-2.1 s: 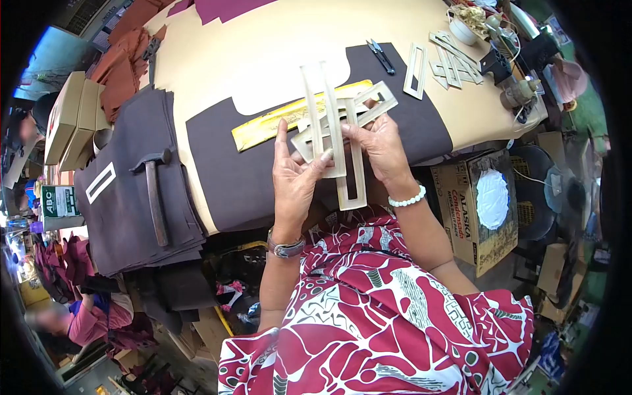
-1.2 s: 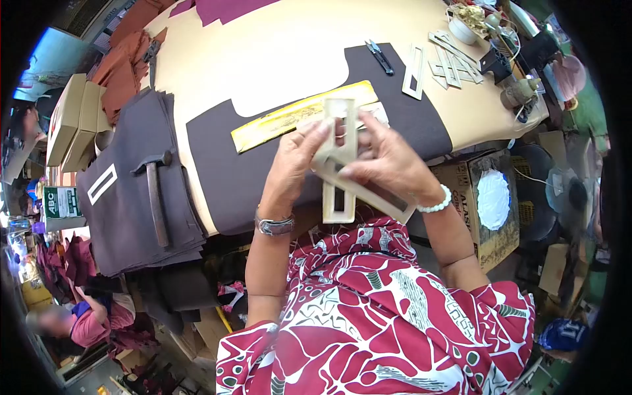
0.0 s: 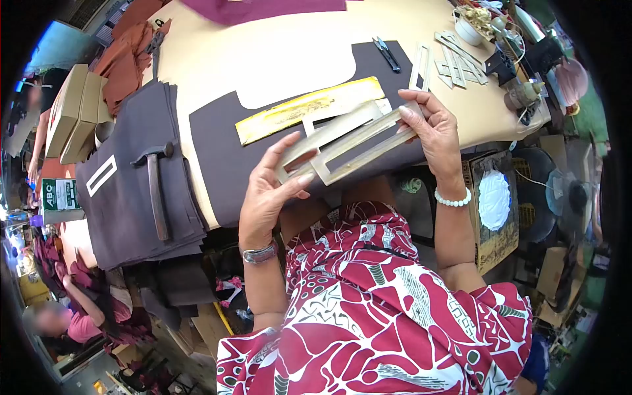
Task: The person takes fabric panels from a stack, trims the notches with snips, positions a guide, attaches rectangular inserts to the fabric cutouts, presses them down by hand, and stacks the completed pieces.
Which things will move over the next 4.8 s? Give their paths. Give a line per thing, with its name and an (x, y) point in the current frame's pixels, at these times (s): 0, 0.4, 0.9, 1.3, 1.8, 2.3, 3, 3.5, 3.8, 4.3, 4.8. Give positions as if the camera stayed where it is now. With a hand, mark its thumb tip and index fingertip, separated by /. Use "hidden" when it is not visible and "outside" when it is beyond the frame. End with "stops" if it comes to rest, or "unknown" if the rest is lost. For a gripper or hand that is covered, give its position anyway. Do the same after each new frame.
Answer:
cream rectangular slotted insert: (331, 136) (316, 122) (271, 127) (259, 129) (264, 129) (271, 128) (277, 126) (279, 128) (279, 128) (293, 125) (346, 143)
cream rectangular slotted insert: (367, 150) (361, 152) (407, 106) (347, 120) hidden hidden hidden hidden hidden hidden hidden
bunch of cream slotted inserts: (341, 120) (341, 120) (341, 120) (351, 128) (436, 68) (427, 59) (424, 55) (419, 50) (420, 48) (462, 69) (462, 69)
left hand: (308, 171)/(298, 136) (301, 149)/(289, 129) (258, 149)/(239, 128) (248, 148)/(238, 134) (260, 148)/(244, 135) (269, 148)/(251, 133) (271, 151)/(253, 133) (271, 153)/(253, 135) (273, 152)/(254, 135) (277, 155)/(257, 134) (296, 184)/(288, 146)
right hand: (402, 108)/(399, 95) (404, 140)/(402, 135) (449, 95)/(447, 88) (366, 131)/(362, 98) (427, 71)/(439, 72) (416, 72)/(433, 61) (419, 62)/(429, 55) (420, 61)/(424, 57) (425, 54)/(429, 48) (423, 63)/(416, 68) (389, 123)/(382, 114)

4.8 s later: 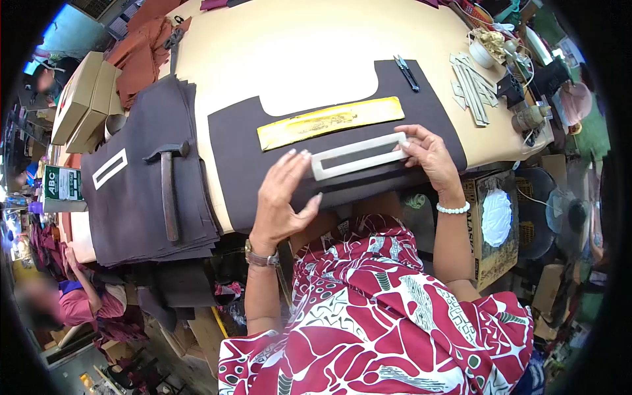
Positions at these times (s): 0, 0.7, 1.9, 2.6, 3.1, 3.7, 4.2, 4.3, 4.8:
cream rectangular slotted insert: (359, 156) (360, 161) (360, 161) (360, 159) (344, 141) stops
left hand: (314, 193)/(309, 156) (281, 164)/(264, 144) (280, 166)/(269, 149) (318, 173)/(279, 139) (296, 154)/(280, 142) (299, 159)/(281, 141) stops
right hand: (403, 141)/(396, 131) (410, 118)/(407, 109) (408, 119)/(404, 112) (407, 146)/(411, 131) (386, 131)/(390, 117) stops

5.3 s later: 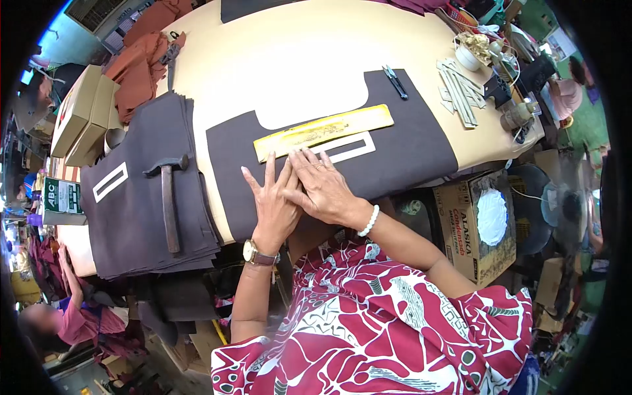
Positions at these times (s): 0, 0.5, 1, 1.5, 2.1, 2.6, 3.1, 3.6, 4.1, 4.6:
cream rectangular slotted insert: (338, 150) (327, 155) (326, 156) (326, 156) (293, 154) (116, 178) (113, 183) (115, 181) (114, 180) (109, 189)
yellow guide strip: (324, 131) (324, 131) (324, 125) (424, 72) (426, 91) stops
black thread snips: (395, 83) (395, 83) (395, 83) (438, 77) (430, 79) stops
dark brown fabric panel: (346, 170) (346, 170) (346, 170) (346, 170) (286, 175) (147, 202) (145, 208) (154, 204) (146, 210) (146, 210)
hammer: (168, 199) (168, 199) (168, 199) (168, 199) (168, 199) hidden hidden hidden (214, 146) (171, 211)
left hand: (296, 184)/(299, 165) (298, 192)/(293, 168) (258, 170)/(231, 157) (257, 172)/(227, 161) (179, 180)/(173, 171) (73, 213)/(60, 197) (88, 182)/(70, 181) (135, 163)/(113, 165) (134, 162)/(110, 164) (156, 293)/(144, 299)
right hand: (283, 195)/(295, 152) (339, 186)/(364, 133) (335, 134)/(332, 108) (428, 96)/(441, 99) (399, 94)/(403, 94) (192, 101)/(182, 87) (178, 134)/(177, 114) (201, 160)/(181, 130) (227, 109)/(230, 74) (217, 210)/(195, 175)

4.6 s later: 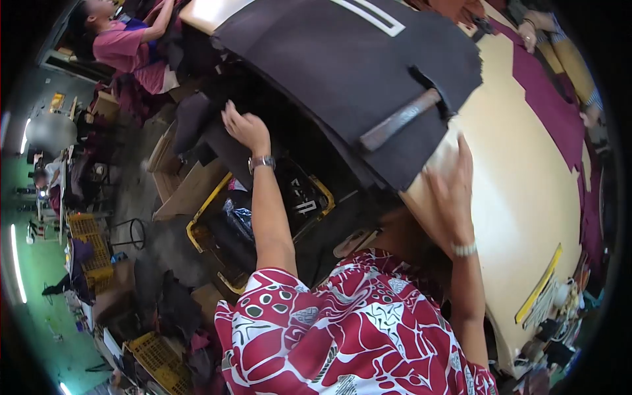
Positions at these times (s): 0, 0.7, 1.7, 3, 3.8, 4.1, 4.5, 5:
dark brown fabric panel: (229, 148) (241, 138) (398, 203) (507, 211) (577, 198) (521, 201) (509, 221) (496, 210)
left hand: (247, 111)/(230, 100) (276, 163)/(272, 152) (442, 159)/(441, 153) (473, 211)/(489, 208) (542, 123)/(565, 130) (474, 198)/(482, 195) (512, 219)/(500, 202) (482, 174)/(496, 139)
right hand: (433, 168)/(461, 135) (438, 214)/(456, 187) (447, 194)/(468, 159) (512, 304)/(517, 297) (577, 266)/(580, 256) (527, 301)/(527, 293) (556, 253)/(563, 247) (525, 217)/(535, 218)

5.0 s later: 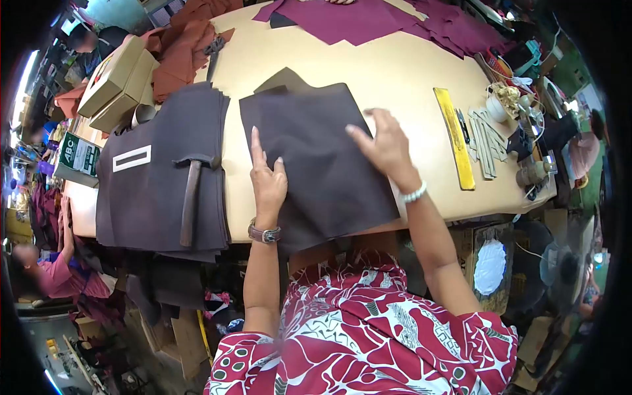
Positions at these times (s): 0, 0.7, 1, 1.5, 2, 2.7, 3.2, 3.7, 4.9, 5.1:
dark brown fabric panel: (316, 163) (350, 150) (347, 151) (344, 149) (345, 150) (343, 144) (344, 141) (348, 177) (351, 194) (339, 190)
black tape dispenser: (519, 144) (519, 144) (519, 144) (519, 144) (519, 144) (519, 144) (519, 144) (519, 144) (529, 156) (532, 130)
left hand: (278, 157)/(252, 127) (314, 138)/(311, 119) (309, 147)/(307, 126) (308, 155)/(306, 132) (368, 158)/(364, 132) (406, 202)/(390, 156) (411, 202)/(391, 156) (408, 244)/(395, 210) (387, 138)/(378, 131) (386, 138)/(377, 129)
right hand: (352, 129)/(368, 113) (389, 117)/(406, 100) (383, 118)/(403, 99) (380, 119)/(402, 100) (379, 121)/(404, 99) (413, 204)/(409, 178) (400, 112)/(399, 88) (392, 147)/(401, 115) (513, 130)/(517, 122) (521, 136)/(520, 129)

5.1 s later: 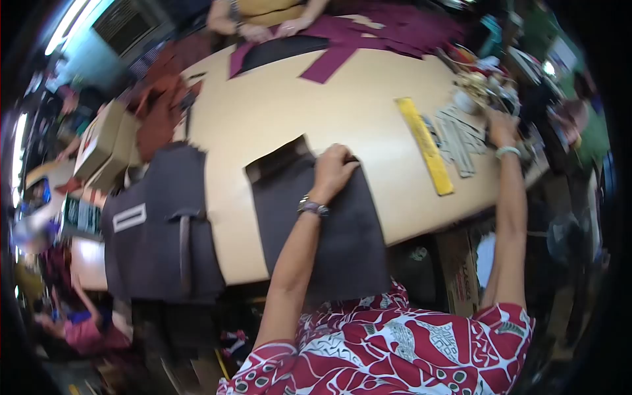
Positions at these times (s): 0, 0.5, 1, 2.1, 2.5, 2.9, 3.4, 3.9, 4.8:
black thread snips: (433, 132) (433, 132) (433, 132) (433, 127) (430, 115) (362, 154) (354, 164) (354, 164) (414, 125)
dark brown fabric panel: (321, 222) (291, 206) (294, 218) (314, 210) stops
black tape dispenser: (504, 111) (296, 118) (142, 152) (139, 170) stops
left hand: (356, 163)/(347, 157) (346, 167)/(339, 157) (343, 173)/(345, 159) (347, 162)/(348, 157) (343, 165)/(340, 149) (339, 160)/(333, 140) (342, 163)/(334, 140) stops
right hand: (495, 120)/(492, 114) (296, 128)/(298, 89) (140, 164)/(153, 139) (442, 130)/(444, 131) (433, 117)/(436, 118) (361, 154)/(353, 152) (358, 163)/(358, 149) (358, 163)/(358, 147) (407, 125)/(419, 118)

